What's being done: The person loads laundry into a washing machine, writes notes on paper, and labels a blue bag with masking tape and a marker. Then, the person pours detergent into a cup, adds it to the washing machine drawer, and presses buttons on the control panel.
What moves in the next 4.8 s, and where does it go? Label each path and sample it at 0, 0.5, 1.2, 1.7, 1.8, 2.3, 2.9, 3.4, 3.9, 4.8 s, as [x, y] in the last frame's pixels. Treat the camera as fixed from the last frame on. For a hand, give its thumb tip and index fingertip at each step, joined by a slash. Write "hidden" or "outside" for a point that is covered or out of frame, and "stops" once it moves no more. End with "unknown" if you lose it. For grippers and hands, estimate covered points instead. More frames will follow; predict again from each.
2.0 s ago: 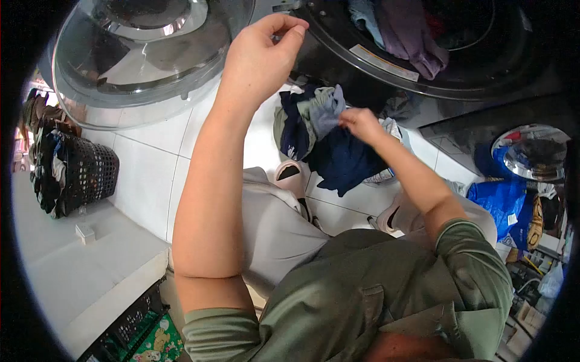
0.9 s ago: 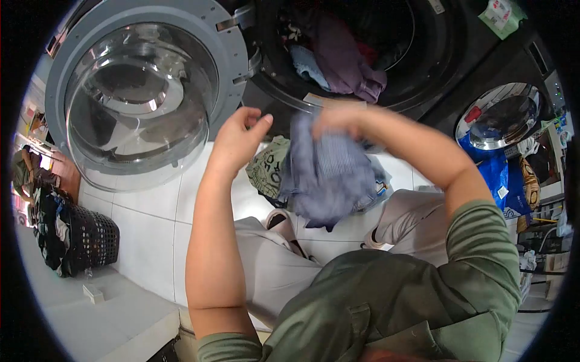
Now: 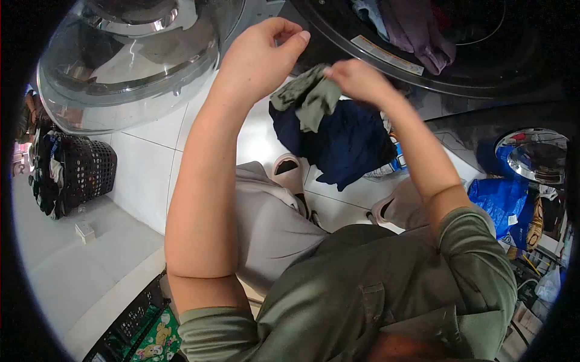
olive green printed shirt: [309, 96] [491, 112] hidden hidden hidden hidden hidden hidden hidden hidden
dark navy garment: [288, 129] [288, 129] [288, 129] [297, 115] [309, 110] [378, 150] hidden hidden hidden hidden
navy blue garment: [349, 145] [349, 145] [349, 145] [349, 145] [349, 145] [343, 141] [339, 138] [389, 126] [360, 144] hidden
black garment: hidden hidden hidden hidden hidden [404, 157] [404, 157] [404, 157] [404, 157] [351, 140]
left hand: [309, 37]/[294, 31] [385, 70]/[369, 42] [286, 6]/[273, 5] [313, 35]/[300, 33] [315, 40]/[300, 35] [354, 87]/[350, 21] [337, 46]/[328, 27] [366, 98]/[360, 62] [334, 52]/[311, 46] [337, 63]/[315, 42]

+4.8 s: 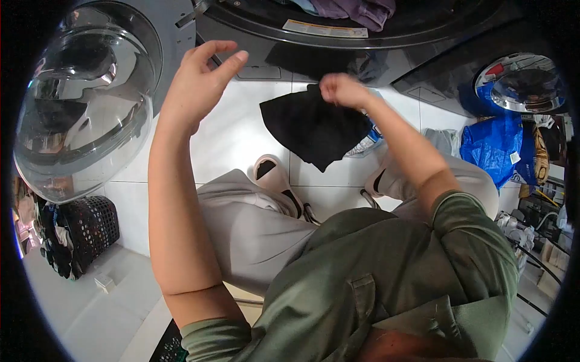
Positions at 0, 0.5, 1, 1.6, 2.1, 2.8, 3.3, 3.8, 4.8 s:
black garment: [314, 125] [264, 102] hidden hidden hidden hidden hidden hidden hidden
teal garment: hidden [343, 103] [343, 103] [334, 111] [498, 21] hidden hidden hidden hidden
white and blue graphic shirt: [368, 140] [368, 140] [368, 140] [368, 140] [368, 140] [368, 140] [364, 121] [351, 116] outside
left hand: [248, 61]/[229, 48] [274, 46]/[257, 55] [242, 36]/[233, 38] [255, 40]/[246, 41] [318, 60]/[305, 43] [224, 36]/[211, 22] [255, 40]/[246, 32] [266, 55]/[254, 45] [231, 25]/[224, 35]
right hand: [325, 94]/[326, 95] [290, 145]/[280, 117] outside [339, 74]/[339, 71] [349, 3]/outside [325, 30]/[327, 33] [368, 92]/[370, 92] [343, 140]/[347, 135] outside

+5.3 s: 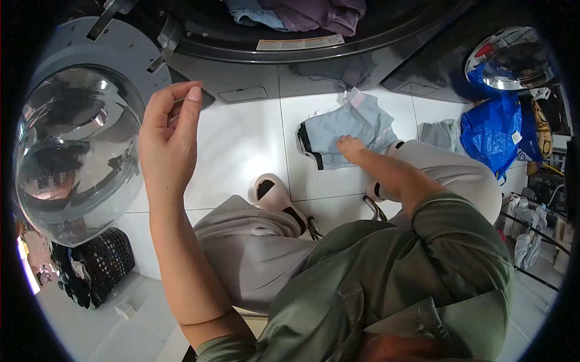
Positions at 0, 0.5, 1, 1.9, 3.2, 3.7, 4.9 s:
white and blue graphic shirt: outside [251, 4] stops
light blue striped shorts: [344, 134] [344, 113] [247, 112] hidden hidden hidden hidden
white garment: [354, 97] [354, 97] [354, 97] [337, 161] outside stops
black-capped pen: hidden hidden hidden hidden [422, 246] hidden [451, 215]
left hand: [194, 93]/[195, 85] [281, 104]/[262, 77] [172, 98]/[168, 87] [204, 85]/[205, 77] [340, 50]/[325, 43] unknown
right hand: [342, 155]/[340, 145] [344, 52]/[332, 46] [268, 59]/[263, 50] [335, 146]/[320, 143] [415, 253]/[415, 254] [424, 240]/[429, 240] [446, 204]/[443, 208]

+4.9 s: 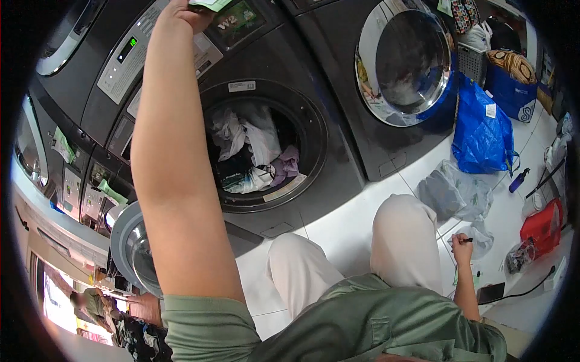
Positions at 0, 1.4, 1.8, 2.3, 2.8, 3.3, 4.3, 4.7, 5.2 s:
black-capped pen: [465, 241] [444, 245] [443, 245] [449, 248] [448, 238] [444, 240] [449, 238] [443, 242] [451, 237]
green slip with clip and receipt: [208, 5] [394, 244] stops
left hand: outside [383, 225]/[373, 207] [401, 266]/[394, 230] [391, 247]/[385, 226] [383, 237]/[381, 229] stops
right hand: [453, 235]/[453, 241] [424, 213]/[418, 206] [419, 215]/[414, 206] [419, 215]/[416, 208] [401, 229]/[412, 246] [398, 231]/[414, 247] [404, 231]/[416, 249] [399, 234]/[414, 250] [404, 231]/[419, 247]

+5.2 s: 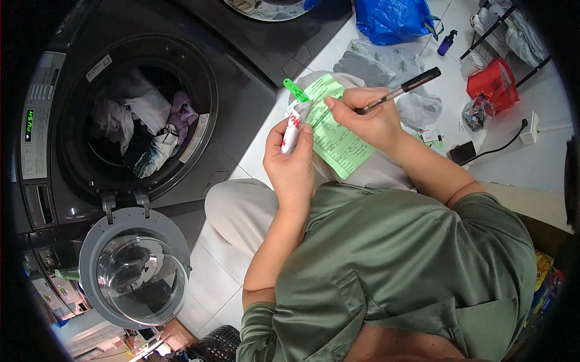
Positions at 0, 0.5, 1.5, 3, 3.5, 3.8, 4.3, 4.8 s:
black-capped pen: [396, 92] [387, 91] [396, 84] hidden hidden hidden [429, 61] [439, 155]
green slip with clip and receipt: [332, 127] [333, 128] [334, 127] hidden hidden [88, 14] stops

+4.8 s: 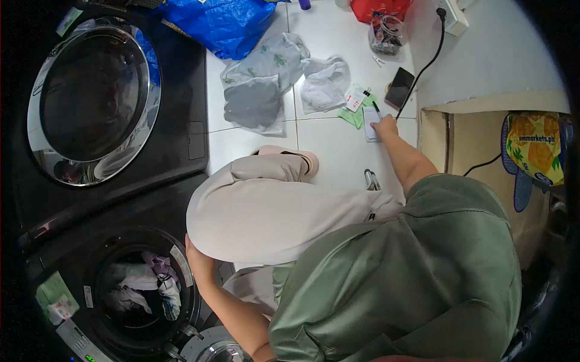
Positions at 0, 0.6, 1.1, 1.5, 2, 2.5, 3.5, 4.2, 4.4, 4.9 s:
black-capped pen: [377, 110] [384, 113] [361, 114] [235, 143] [173, 257] [188, 243] [181, 246] [173, 230] [178, 227] [180, 236]
small lined notepad: [372, 125] [363, 133] [353, 143] [239, 232] [214, 292] [224, 299] [223, 296] stops
left hand: [207, 236]/[200, 226] [189, 253]/[184, 241] [182, 260]/[179, 251] [191, 265]/[162, 233] [214, 277]/[203, 261] [205, 280]/[207, 264] stops
right hand: [372, 123]/[388, 121] [371, 120]/[377, 122] [366, 132]/[369, 127] [270, 189]/[252, 167] [144, 241]/[174, 275] [186, 284]/[201, 277] [178, 281]/[202, 271] [171, 268]/[197, 265] [175, 268]/[201, 263] [177, 273]/[202, 264]

